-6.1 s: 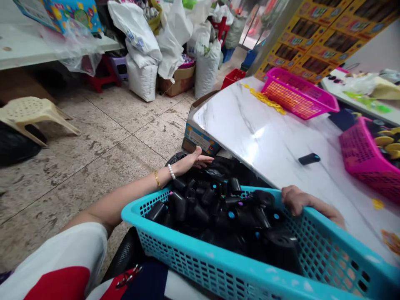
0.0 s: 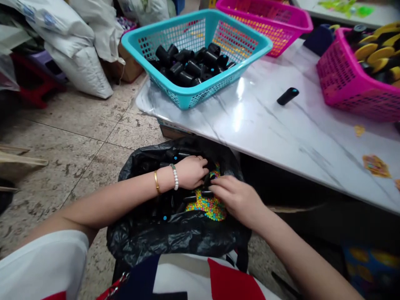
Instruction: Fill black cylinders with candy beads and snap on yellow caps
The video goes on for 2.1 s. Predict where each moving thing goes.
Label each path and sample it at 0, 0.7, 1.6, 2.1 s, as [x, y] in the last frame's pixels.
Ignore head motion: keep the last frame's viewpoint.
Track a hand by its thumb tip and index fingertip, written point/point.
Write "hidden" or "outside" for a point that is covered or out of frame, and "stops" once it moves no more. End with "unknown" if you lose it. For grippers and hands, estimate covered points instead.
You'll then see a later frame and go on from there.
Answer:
left hand: [206, 181]/[207, 172] [184, 151]/[184, 145] [174, 161]/[171, 145] [182, 162]/[177, 144]
right hand: [221, 192]/[212, 189] [205, 193]/[204, 189] [200, 191]/[189, 179] [208, 194]/[206, 182]

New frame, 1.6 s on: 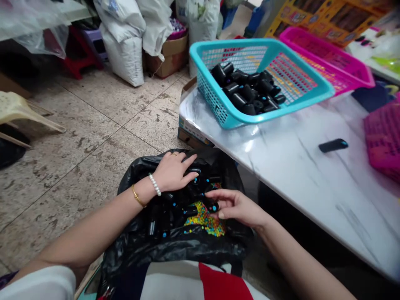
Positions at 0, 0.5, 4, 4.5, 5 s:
black cylinder with blue dot: hidden hidden [174, 118] [181, 124] [156, 148]
right hand: [220, 217]/[208, 198] [228, 225]/[228, 210] [167, 125]/[169, 125] [178, 124]/[180, 123] [154, 146]/[156, 147]

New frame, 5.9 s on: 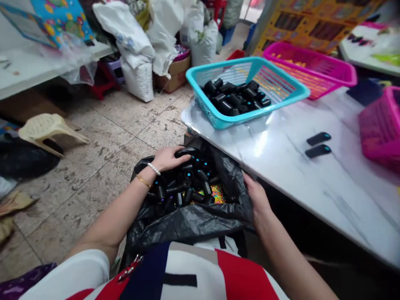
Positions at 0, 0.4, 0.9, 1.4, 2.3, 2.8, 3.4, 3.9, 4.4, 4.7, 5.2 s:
black bag-lined bin of candy beads: [191, 192] [206, 201] [194, 187] stops
black cylinder: hidden hidden hidden [229, 202] [287, 188] [310, 162] stops
black cylinder with purple dot: hidden hidden hidden hidden [220, 188] [227, 184] [224, 190] [220, 204] [297, 187] [315, 184] [311, 176]
left hand: [189, 156]/[186, 151] [226, 168]/[220, 151] [210, 198]/[208, 190] [213, 194]/[213, 185] [220, 192]/[224, 185] [227, 191]/[228, 183] [221, 183]/[224, 182] [218, 182]/[223, 177] [219, 186]/[226, 176] [225, 187]/[229, 180] [227, 194]/[225, 196]

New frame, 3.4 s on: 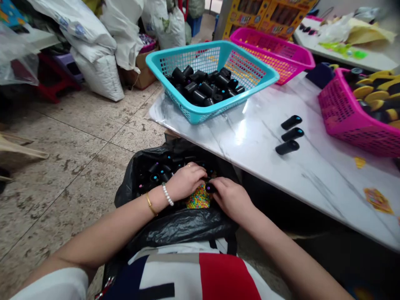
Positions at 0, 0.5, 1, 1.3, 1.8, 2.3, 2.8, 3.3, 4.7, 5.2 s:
black cylinder with purple dot: [210, 187] [207, 205] [280, 175] [294, 167] [291, 159] stops
black cylinder with blue dot: hidden hidden hidden hidden [211, 184] [204, 191] [222, 193] [253, 195] [302, 151] [302, 151]
left hand: [205, 182]/[208, 180] [203, 180]/[207, 173] [205, 184]/[211, 172] [210, 185]/[214, 176] [213, 194]/[211, 195] [199, 188]/[192, 183] [197, 177]/[201, 170] [202, 183]/[206, 179] [202, 181]/[200, 179] [195, 180]/[192, 181]
right hand: [215, 190]/[209, 184] [206, 211]/[199, 198] [272, 183]/[277, 171] [291, 169]/[301, 161] [216, 192]/[213, 177] [207, 191]/[203, 191] [203, 198]/[200, 199] [254, 203]/[253, 188] [208, 201]/[206, 187] [204, 195]/[204, 196]

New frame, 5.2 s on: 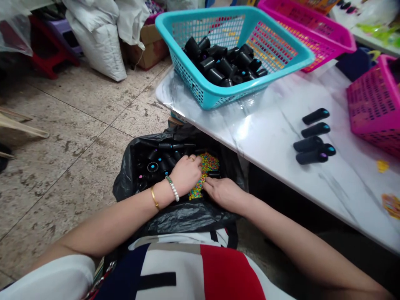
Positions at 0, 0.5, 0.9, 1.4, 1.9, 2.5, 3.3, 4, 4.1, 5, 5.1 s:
black cylinder with blue dot: [209, 191] [208, 193] [306, 187] [326, 163] stops
black cylinder with blue dot: hidden [206, 171] [208, 178] [217, 176] [210, 179] [209, 187] [237, 194] [269, 203] [302, 207] [343, 161] [343, 161]
left hand: [199, 172]/[196, 172] [203, 174]/[208, 168] [208, 180]/[216, 175] [217, 184]/[219, 174] [199, 170]/[202, 165] [203, 174]/[206, 168] [202, 185]/[202, 181] [217, 176]/[218, 173] [215, 174]/[216, 173] [214, 188]/[218, 182] [209, 187]/[211, 178]
right hand: [208, 188]/[207, 188] [212, 198]/[208, 188] [299, 193]/[309, 179] [311, 185]/[334, 171] [213, 185]/[208, 174] [213, 197]/[208, 186] [249, 204]/[238, 192] [270, 212]/[271, 194] [302, 212]/[306, 195] [218, 187]/[213, 174] [214, 182]/[209, 169]

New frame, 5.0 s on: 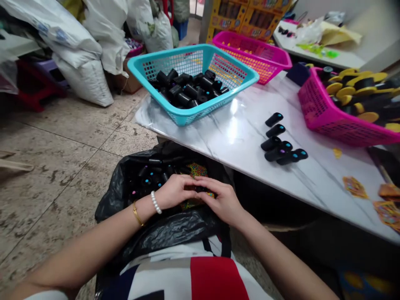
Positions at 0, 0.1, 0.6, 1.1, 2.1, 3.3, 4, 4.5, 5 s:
black cylinder with blue dot: [199, 189] [201, 185] [195, 193] [190, 201] [319, 152] [292, 142] stops
black cylinder with blue dot: hidden hidden hidden hidden hidden [198, 200] [193, 198] [220, 194] [325, 160]
left hand: [200, 196]/[204, 189] [196, 196]/[198, 187] [183, 204]/[181, 193] [176, 202]/[182, 194] [193, 184]/[197, 175] [183, 197]/[181, 193] [180, 195]/[178, 194] [181, 197]/[182, 193] unknown
right hand: [202, 194]/[196, 182] [200, 190]/[194, 178] [193, 196]/[193, 196] [195, 208]/[189, 199] [313, 158]/[315, 149] [202, 199]/[199, 200] [199, 201]/[191, 197] [219, 200]/[216, 187] [321, 165]/[326, 159]

